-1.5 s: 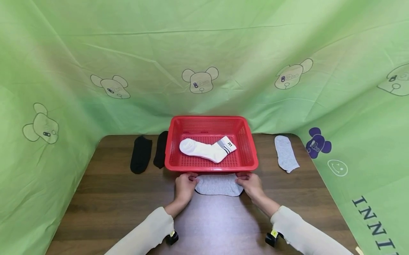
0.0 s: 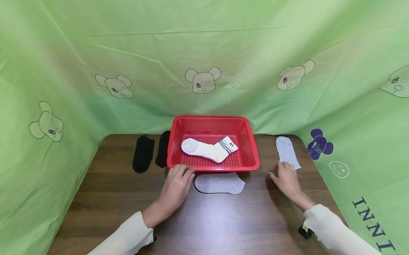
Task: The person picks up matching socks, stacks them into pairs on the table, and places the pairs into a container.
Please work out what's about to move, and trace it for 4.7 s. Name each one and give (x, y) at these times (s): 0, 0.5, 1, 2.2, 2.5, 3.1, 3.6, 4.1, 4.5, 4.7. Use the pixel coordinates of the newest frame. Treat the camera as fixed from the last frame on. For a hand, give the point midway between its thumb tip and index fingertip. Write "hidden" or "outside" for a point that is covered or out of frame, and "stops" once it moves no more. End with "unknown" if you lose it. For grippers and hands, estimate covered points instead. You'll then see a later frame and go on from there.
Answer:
gray ankle sock: (287, 152) (286, 152) (287, 152) (282, 172) (275, 182) (263, 192) stops
left hand: (198, 175) (185, 168) (185, 169) (184, 169) (185, 169) (196, 177) (242, 205) (257, 203) (252, 196) (247, 194)
right hand: (278, 171) (293, 173) (294, 171) (279, 188) (265, 195) (259, 193) (282, 182) (283, 182) (282, 185) (282, 187)

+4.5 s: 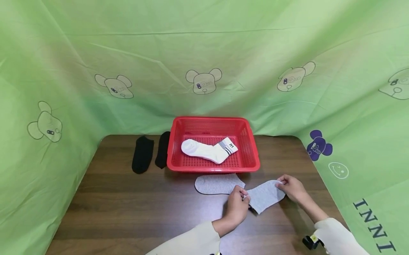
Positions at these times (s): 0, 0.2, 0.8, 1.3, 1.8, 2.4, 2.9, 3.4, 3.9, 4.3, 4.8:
gray ankle sock: (265, 196) (262, 195) (235, 203) (221, 207) (222, 208) (222, 208) (222, 206) (220, 201) (219, 205) stops
left hand: (253, 198) (248, 195) (221, 197) (204, 202) (210, 205) (212, 220) (213, 212) (209, 203) (205, 197) (204, 197) (204, 204)
right hand: (282, 186) (282, 188) (259, 199) (247, 206) (243, 206) (242, 216) (240, 210) (241, 201) (244, 198) (245, 202) (246, 203)

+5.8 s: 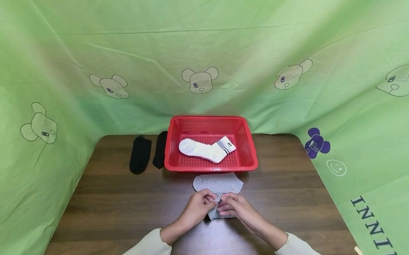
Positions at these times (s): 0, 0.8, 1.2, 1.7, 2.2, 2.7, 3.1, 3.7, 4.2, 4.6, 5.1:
gray ankle sock: (217, 207) (229, 211) (224, 202) (223, 200) (221, 202) (220, 206) (220, 207) (220, 190) (220, 185) stops
left hand: (220, 204) (221, 196) (213, 194) (206, 196) (204, 199) (204, 204) (203, 205) (202, 189) (202, 184) (201, 182) (204, 183)
right hand: (225, 202) (234, 206) (239, 197) (246, 197) (245, 201) (243, 204) (243, 205) (244, 187) (244, 182) stops

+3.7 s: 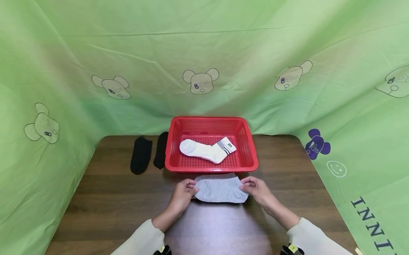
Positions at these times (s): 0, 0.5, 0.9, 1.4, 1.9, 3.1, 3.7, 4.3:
gray ankle sock: (220, 191) (220, 186) (220, 184) (219, 185) (219, 190) (214, 160) (211, 146) hidden
left hand: (202, 189) (202, 184) (201, 182) (204, 184) (205, 186) (195, 155) (194, 143) unknown
right hand: (244, 188) (244, 182) (243, 181) (241, 182) (241, 188) (238, 156) (234, 143) unknown

